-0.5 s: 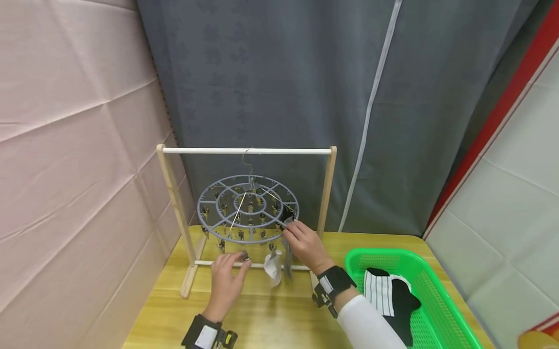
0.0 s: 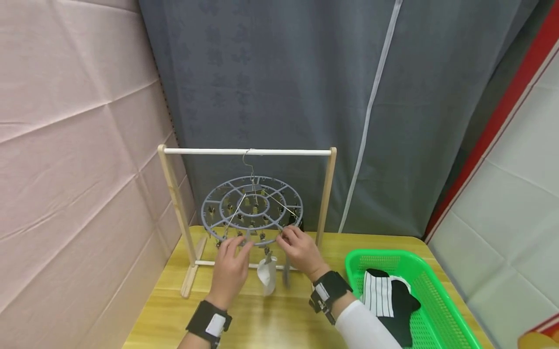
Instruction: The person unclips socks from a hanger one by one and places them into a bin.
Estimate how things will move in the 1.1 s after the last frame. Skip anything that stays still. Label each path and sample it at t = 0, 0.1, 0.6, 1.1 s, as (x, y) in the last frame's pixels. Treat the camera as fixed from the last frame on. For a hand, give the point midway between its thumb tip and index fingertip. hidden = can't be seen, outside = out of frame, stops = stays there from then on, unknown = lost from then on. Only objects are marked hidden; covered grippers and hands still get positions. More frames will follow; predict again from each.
left hand: (250, 249) (249, 247) (234, 243) (230, 254)
right hand: (281, 239) (278, 240) (267, 243) (261, 245)

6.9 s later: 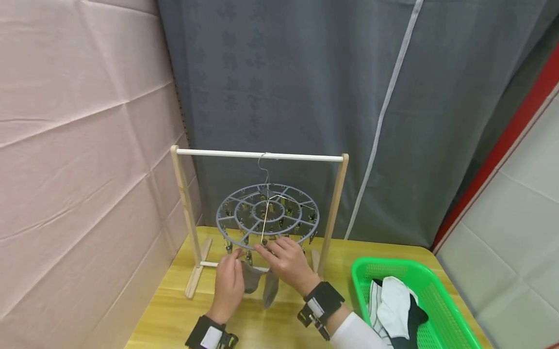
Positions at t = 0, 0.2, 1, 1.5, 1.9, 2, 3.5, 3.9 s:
gray sock: (251, 278) (251, 278) (252, 294) (251, 296) hidden hidden (403, 317) outside

